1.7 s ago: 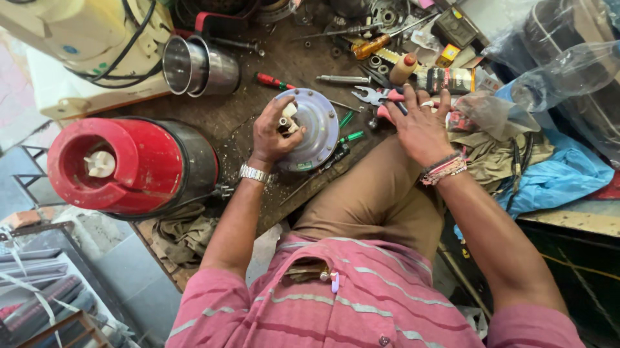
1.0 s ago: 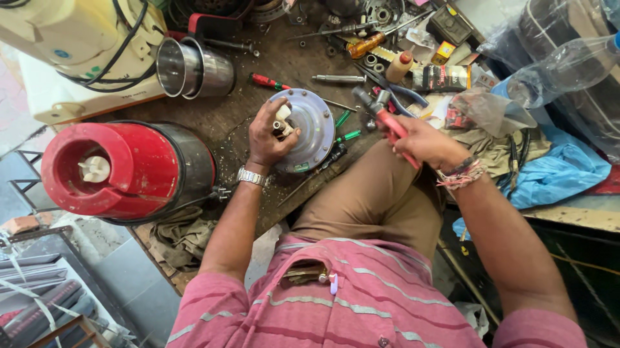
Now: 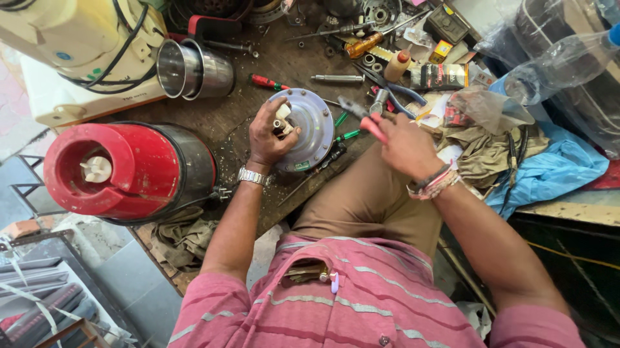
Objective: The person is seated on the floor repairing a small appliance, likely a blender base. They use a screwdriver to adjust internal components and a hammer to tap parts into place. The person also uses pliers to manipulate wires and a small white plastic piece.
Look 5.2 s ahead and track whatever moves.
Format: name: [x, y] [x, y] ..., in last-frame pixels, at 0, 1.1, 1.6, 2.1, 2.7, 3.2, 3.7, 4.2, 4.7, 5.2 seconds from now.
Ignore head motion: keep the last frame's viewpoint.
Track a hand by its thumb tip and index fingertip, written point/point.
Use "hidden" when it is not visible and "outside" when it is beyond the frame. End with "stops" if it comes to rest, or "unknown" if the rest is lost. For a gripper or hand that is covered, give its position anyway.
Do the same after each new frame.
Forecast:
round grey-blue motor housing: [301, 130] [303, 128] [304, 129] [292, 123] [268, 117] [269, 115] [289, 125] [308, 121] stops
red-handled pliers: [368, 124] [472, 121] stops
wooden-handled ball-peen hammer: [385, 108] [385, 108] [385, 108] [415, 96] [447, 43] [366, 45] [404, 25] [458, 91] [446, 117] [446, 117]
left hand: [297, 129]/[285, 98] [309, 129]/[298, 114] [315, 129]/[285, 95] [280, 115]/[264, 94] [243, 107]/[238, 92] [243, 104]/[239, 89] [270, 109]/[261, 91] [312, 119]/[296, 87] [311, 122]/[300, 98] [312, 121]/[294, 95]
right hand: [389, 144]/[378, 118] [331, 129]/[338, 116] [368, 120]/[379, 104] [392, 115]/[395, 108] [380, 100]/[359, 108] [339, 87]/[326, 112] [330, 97]/[327, 111] [431, 120]/[435, 100] [331, 116]/[334, 109] [346, 165]/[344, 143]

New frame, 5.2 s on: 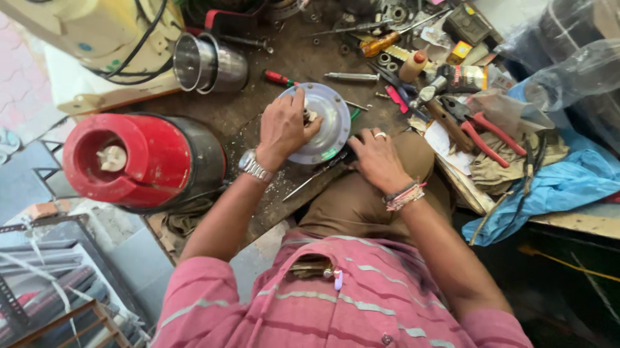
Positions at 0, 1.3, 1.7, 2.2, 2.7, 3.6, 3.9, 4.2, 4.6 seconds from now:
black-handled screwdriver: [329, 163] [380, 97] [369, 96] [357, 96] [354, 92] [344, 89] [350, 79] [350, 73] [398, 67]
right hand: [353, 166]/[352, 144] [385, 92]/[413, 55] [379, 94]/[392, 64] [368, 98]/[364, 78] [344, 94]/[345, 54] [342, 86]/[352, 51] [362, 88]/[355, 59] [362, 84]/[362, 52] [394, 71]/[423, 36]

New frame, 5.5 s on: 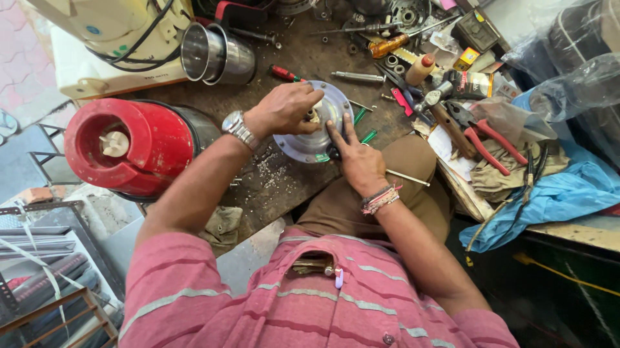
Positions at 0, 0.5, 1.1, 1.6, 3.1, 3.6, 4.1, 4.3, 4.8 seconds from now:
round grey-blue motor housing: [313, 122] [312, 125] [317, 123] [319, 123] [326, 141] [321, 129] [320, 125] stops
black-handled screwdriver: [366, 164] [370, 164] [414, 66] [390, 59] [392, 61] [357, 132] [345, 163] [356, 152] [356, 152]
left hand: [316, 125]/[315, 101] [306, 133]/[331, 92] [281, 106]/[283, 97] [284, 104]/[289, 94] [289, 120]/[293, 109] [288, 107]/[293, 98] [285, 105]/[290, 95] stops
right hand: [349, 152]/[327, 123] [351, 152]/[332, 129] [395, 79]/[440, 41] [381, 77]/[410, 50] [391, 46]/[391, 61] [347, 152]/[350, 149] [319, 178]/[336, 172] [309, 133]/[344, 103] [327, 135]/[301, 98]

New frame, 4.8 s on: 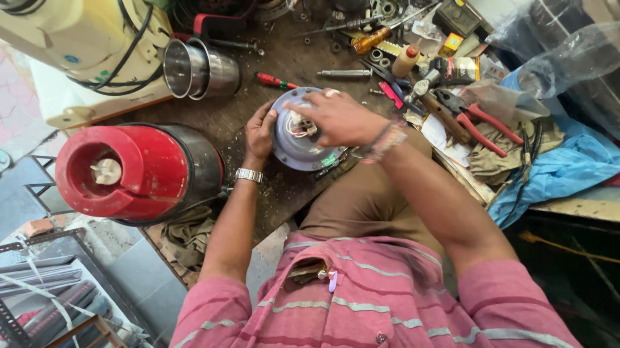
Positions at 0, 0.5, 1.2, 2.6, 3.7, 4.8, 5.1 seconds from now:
round grey-blue motor housing: [307, 130] [310, 127] [306, 131] [311, 132] [319, 136] [317, 120] [313, 120]
wooden-handled ball-peen hammer: [434, 103] [435, 102] [413, 85] [434, 102] stops
left hand: [274, 110]/[277, 100] [274, 108]/[274, 100] [272, 111]/[271, 104] [316, 139]/[312, 105] [332, 128]/[319, 108] [324, 117]/[308, 101] [322, 119]/[305, 98]
right hand: [318, 138]/[288, 104] [440, 123]/[455, 103] [398, 100]/[399, 95] [338, 115]/[345, 106] [355, 125]/[348, 128] [324, 197]/[322, 200] [325, 195]/[321, 197]

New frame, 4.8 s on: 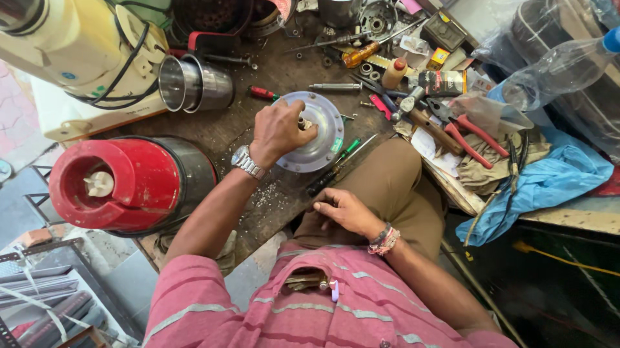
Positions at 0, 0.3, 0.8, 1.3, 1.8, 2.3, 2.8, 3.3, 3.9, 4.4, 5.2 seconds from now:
round grey-blue motor housing: [308, 131] [304, 131] [299, 133] [297, 133] [302, 136] [302, 133] [298, 130] [298, 135] stops
black-handled screwdriver: [334, 170] [334, 170] [335, 167] [344, 172] [394, 130] [397, 120] [392, 120] [392, 123] [381, 119] [367, 110] [342, 106]
left hand: [315, 128]/[299, 113] [313, 131]/[295, 110] [263, 135]/[254, 126] [262, 102]/[255, 94] [268, 115]/[266, 109] [268, 117]/[268, 107] [265, 114]/[263, 105] [265, 93]/[258, 84] [258, 127]/[256, 122] [270, 119]/[266, 111] [272, 118]/[273, 108]
right hand: [317, 207]/[315, 209] [317, 205]/[314, 207] [317, 193]/[311, 186] [344, 184]/[331, 172] [389, 139]/[411, 116] [389, 125]/[418, 98] [383, 127]/[419, 98] [384, 130]/[417, 103] [372, 126]/[403, 100] [357, 118]/[383, 85] [338, 116]/[337, 92]

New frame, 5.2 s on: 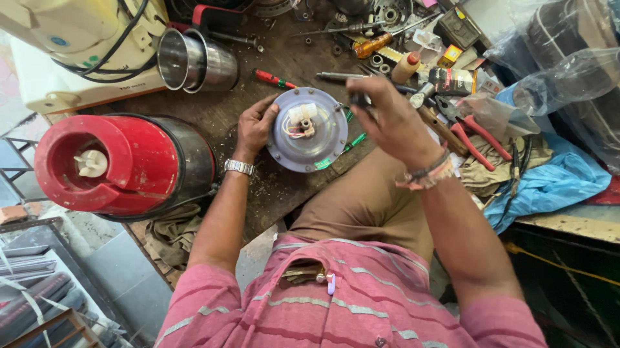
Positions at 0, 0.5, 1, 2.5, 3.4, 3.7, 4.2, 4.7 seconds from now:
round grey-blue motor housing: [306, 130] [310, 134] [303, 131] [298, 128] [293, 129] [292, 129] [293, 129] [298, 126]
black-handled screwdriver: [356, 100] [364, 90] [369, 75] [366, 85] [358, 97] [359, 96] [360, 104] [360, 104]
small green screwdriver: [349, 117] [349, 117] [349, 117] [349, 117] [349, 117] [349, 117] [355, 127] [363, 124]
left hand: [277, 107]/[278, 96] [281, 104]/[285, 95] [277, 102]/[282, 94] [275, 97]/[278, 91] [271, 101]/[262, 105] [270, 99]/[260, 108] [271, 99]/[261, 106] [276, 94]/[276, 92]
right hand: [353, 109]/[354, 85] [373, 50]/[366, 65] [401, 28]/[381, 29] [362, 90]/[372, 76] [351, 128]/[340, 120] [354, 123]/[352, 122] [350, 136]/[346, 124] [357, 134]/[352, 125]

